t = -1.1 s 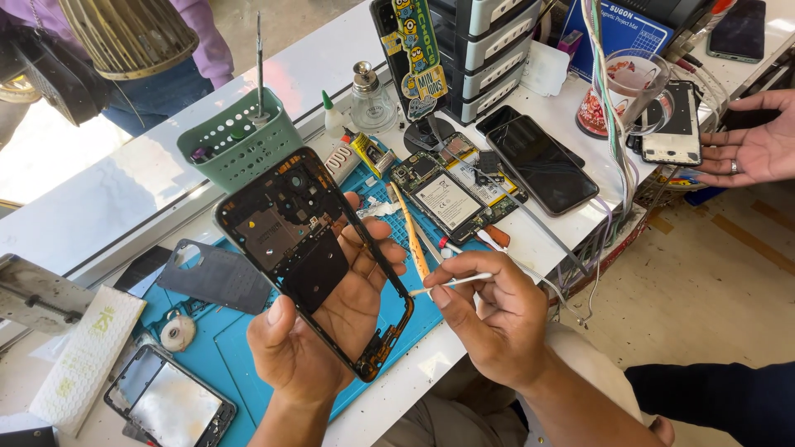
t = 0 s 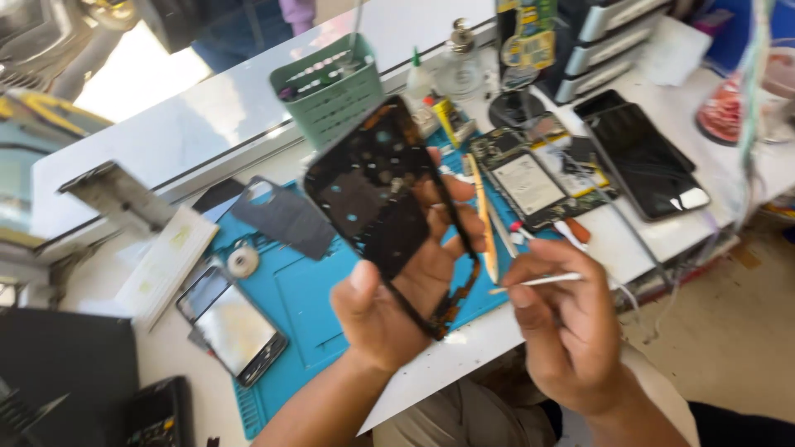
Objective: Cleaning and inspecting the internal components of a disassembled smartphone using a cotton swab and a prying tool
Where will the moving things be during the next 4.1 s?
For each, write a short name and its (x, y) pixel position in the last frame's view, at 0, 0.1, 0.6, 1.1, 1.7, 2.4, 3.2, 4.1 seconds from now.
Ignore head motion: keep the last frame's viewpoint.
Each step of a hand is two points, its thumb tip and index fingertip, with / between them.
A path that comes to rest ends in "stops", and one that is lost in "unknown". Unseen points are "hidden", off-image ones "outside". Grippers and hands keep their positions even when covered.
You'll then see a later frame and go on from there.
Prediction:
black smartphone frame: (391, 214) (386, 224) (425, 283) (414, 319) (405, 295) (162, 202) (351, 220) (380, 221)
white cotton swab: (538, 282) (541, 282) (537, 294) (520, 290) (514, 289) (470, 238) (600, 267) (531, 291)
left hand: (369, 266)/(438, 160) (366, 284)/(437, 169) (397, 384)/(489, 229) (441, 333)/(493, 252) outside/(445, 334) (169, 315)/(237, 120) (334, 306)/(404, 190) (376, 309)/(417, 176)
right hand: (523, 298)/(536, 249) (522, 296)/(539, 256) (523, 301)/(546, 293) (515, 296)/(525, 291) (504, 295)/(512, 290) (482, 249)/(464, 223) (591, 267)/(560, 226) (532, 299)/(520, 276)

